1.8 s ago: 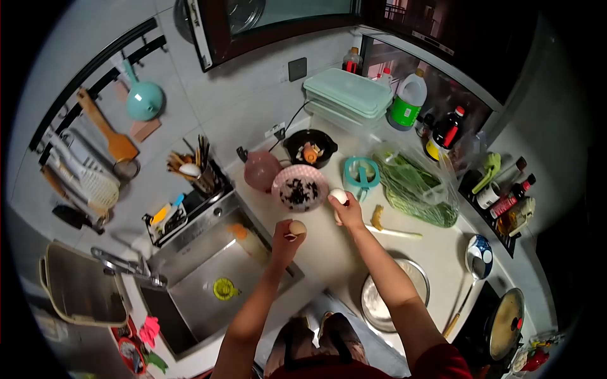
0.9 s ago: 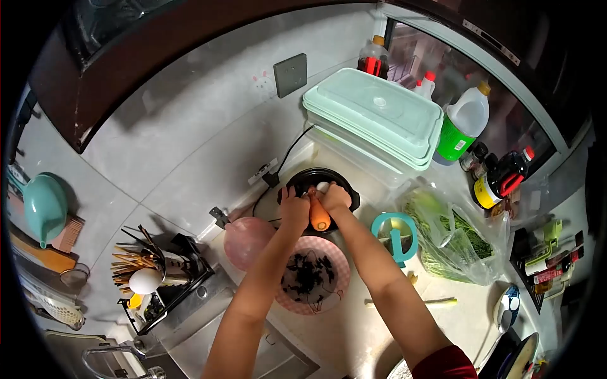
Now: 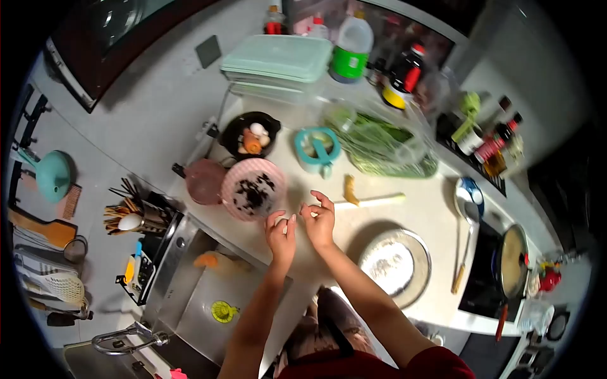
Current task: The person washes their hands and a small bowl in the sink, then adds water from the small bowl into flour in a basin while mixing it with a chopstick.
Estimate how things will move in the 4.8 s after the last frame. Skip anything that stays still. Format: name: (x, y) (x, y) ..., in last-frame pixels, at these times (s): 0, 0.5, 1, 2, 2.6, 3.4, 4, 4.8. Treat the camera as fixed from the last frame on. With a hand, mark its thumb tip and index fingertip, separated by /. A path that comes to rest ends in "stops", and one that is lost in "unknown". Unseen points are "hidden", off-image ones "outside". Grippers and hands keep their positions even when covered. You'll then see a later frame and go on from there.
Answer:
steel basin of flour: (394, 268) (391, 267) (370, 280) (211, 320) (216, 314) (284, 270) stops
faucet lever handle: (133, 347) (133, 347) (133, 347) (133, 347) (145, 335) (155, 324) (155, 324) (153, 333)
left hand: (294, 220)/(291, 221) (364, 286)/(347, 272) (344, 317)/(331, 308) (171, 364)/(169, 358) (152, 344)/(141, 337) (185, 332)/(185, 330) (176, 341)/(178, 337) (155, 338)/(157, 338)
right hand: (305, 206)/(305, 210) (420, 289)/(438, 279) (398, 302)/(395, 297) (239, 340)/(239, 335) (237, 338)/(238, 332) (278, 310)/(278, 306) (181, 326)/(179, 324) (197, 318)/(193, 305)

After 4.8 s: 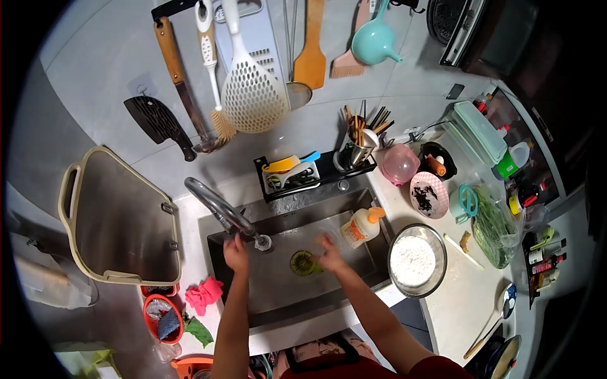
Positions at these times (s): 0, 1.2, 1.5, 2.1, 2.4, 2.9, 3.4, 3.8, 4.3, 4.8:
steel basin of flour: (417, 261) (417, 261) (417, 261) (417, 261) (417, 261) (440, 272) (476, 304) stops
pair of wooden chopsticks: hidden (386, 129) (422, 159) (396, 273) (430, 275) (469, 286) (476, 317) (474, 323) stops
faucet lever handle: (230, 232) (235, 219) stops
left hand: (241, 238)/(241, 240) (332, 226)/(331, 219) (351, 227)/(349, 217) (403, 271)/(403, 277) (397, 267)/(389, 255) (417, 280)/(415, 272) (461, 303)/(462, 295) (458, 300)/(459, 287) (445, 377)/(451, 376) outside
right hand: (312, 252)/(314, 239) (391, 123)/(391, 127) (448, 171)/(444, 170) (414, 286)/(421, 279) (428, 304)/(426, 300) (463, 309)/(467, 304) (470, 333)/(474, 329) (475, 342)/(482, 340) outside outside

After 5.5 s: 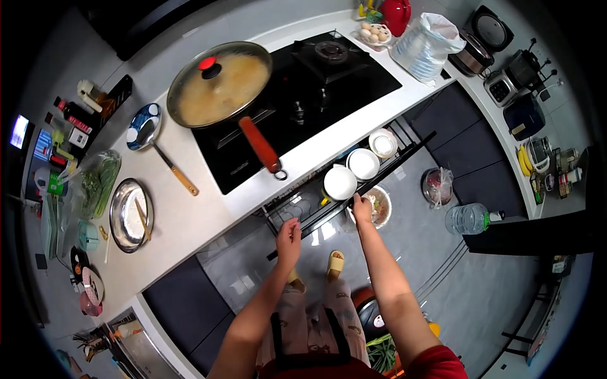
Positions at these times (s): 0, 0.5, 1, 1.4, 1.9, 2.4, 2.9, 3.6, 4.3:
small white bowl: (340, 182) (350, 202) (338, 191) (284, 220) (189, 300) (156, 361) outside stops
dish rack drawer: (349, 193) (365, 198) (363, 190) (335, 190) (235, 239) hidden hidden hidden hidden
left hand: (296, 227)/(297, 222) (340, 206)/(333, 208) (329, 204)/(332, 212) (279, 240)/(285, 248) (195, 316)/(203, 317) outside outside outside outside
right hand: (355, 194)/(355, 199) (367, 215)/(368, 221) (365, 213)/(367, 220) (345, 186)/(344, 192) (191, 293)/(190, 286) (155, 356)/(152, 353) outside/(157, 377) outside outside

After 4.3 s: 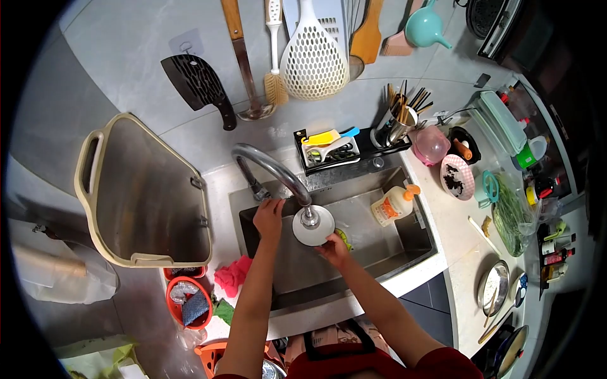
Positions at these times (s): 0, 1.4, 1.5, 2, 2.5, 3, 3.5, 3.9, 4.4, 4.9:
small white bowl: (313, 226) (482, 283) (489, 283) (501, 274) (502, 267) (499, 271) (500, 276) (501, 277) (503, 276) (502, 272)
faucet lever handle: (265, 198) (310, 202) stops
left hand: (282, 201)/(278, 199) (474, 288)/(472, 282) (482, 286)/(480, 282) (498, 273)/(494, 272) (499, 268)/(495, 266) (496, 272)/(493, 269) (497, 277)/(494, 273) (498, 280)/(495, 270) (501, 279)/(496, 267) (500, 273)/(496, 269)
right hand: (327, 237)/(323, 226) (498, 318)/(497, 314) (496, 329)/(504, 325) (485, 315)/(491, 310) (497, 301)/(497, 300) (497, 316)/(497, 314) (499, 311)/(500, 308) (500, 318)/(499, 315) (502, 319)/(500, 317) (500, 313)/(500, 310)

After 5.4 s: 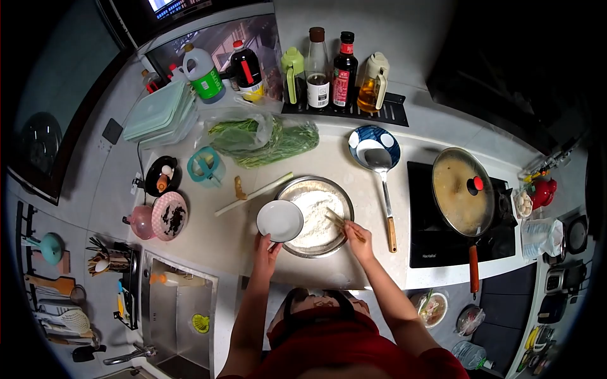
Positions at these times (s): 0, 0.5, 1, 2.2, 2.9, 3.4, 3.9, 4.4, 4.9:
pair of wooden chopsticks: (345, 225) (340, 221) (333, 227) (328, 229) (350, 234) (354, 229) (357, 215) (350, 208) (330, 239)
small white bowl: (280, 221) (281, 220) (284, 218) (279, 216) (281, 219) (286, 218) (293, 218) (290, 220) (286, 220)
left hand: (267, 235)/(267, 229) (268, 235)/(267, 228) (271, 232)/(267, 223) (267, 231)/(266, 225) (269, 233)/(265, 225) (274, 233)/(270, 224) (280, 232)/(275, 222) (277, 234)/(273, 224) (273, 234)/(271, 225)
right hand: (347, 227)/(343, 223) (342, 225)/(339, 221) (333, 232)/(332, 226) (326, 233)/(326, 227) (353, 235)/(351, 231) (357, 229)/(355, 227) (357, 221)/(357, 216) (351, 215)/(352, 209) (330, 243)/(327, 236)

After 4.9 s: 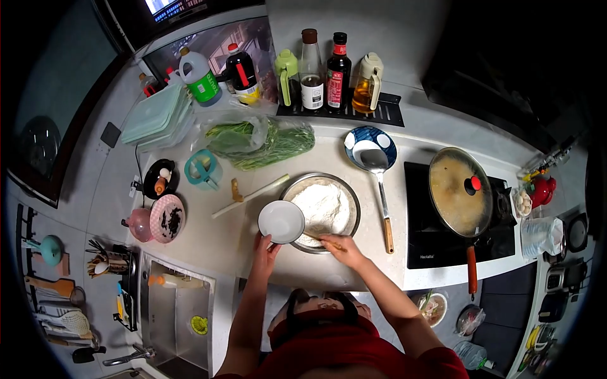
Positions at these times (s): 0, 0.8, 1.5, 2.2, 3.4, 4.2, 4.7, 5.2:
steel basin of flour: (321, 212) (321, 212) (321, 212) (321, 212) (321, 212) (321, 212) (309, 217) (306, 223)
pair of wooden chopsticks: (324, 241) (342, 242) (348, 251) (355, 227) (336, 221) (342, 233) (336, 226) (350, 236)
small white bowl: (281, 222) (293, 217) (311, 214) (317, 192) (272, 212) (262, 215) stops
left hand: (268, 236)/(266, 227) (280, 230)/(276, 220) (295, 226)/(291, 216) (304, 203)/(299, 198) (260, 226)/(262, 221) (253, 227)/(254, 222) (305, 241)/(301, 239) (298, 239)/(288, 227)
right hand: (325, 245)/(322, 238) (345, 246)/(343, 241) (352, 256)/(352, 252) (357, 234)/(358, 228) (337, 228)/(337, 222) (346, 240)/(346, 235) (339, 232)/(338, 227) (354, 242)/(352, 236)

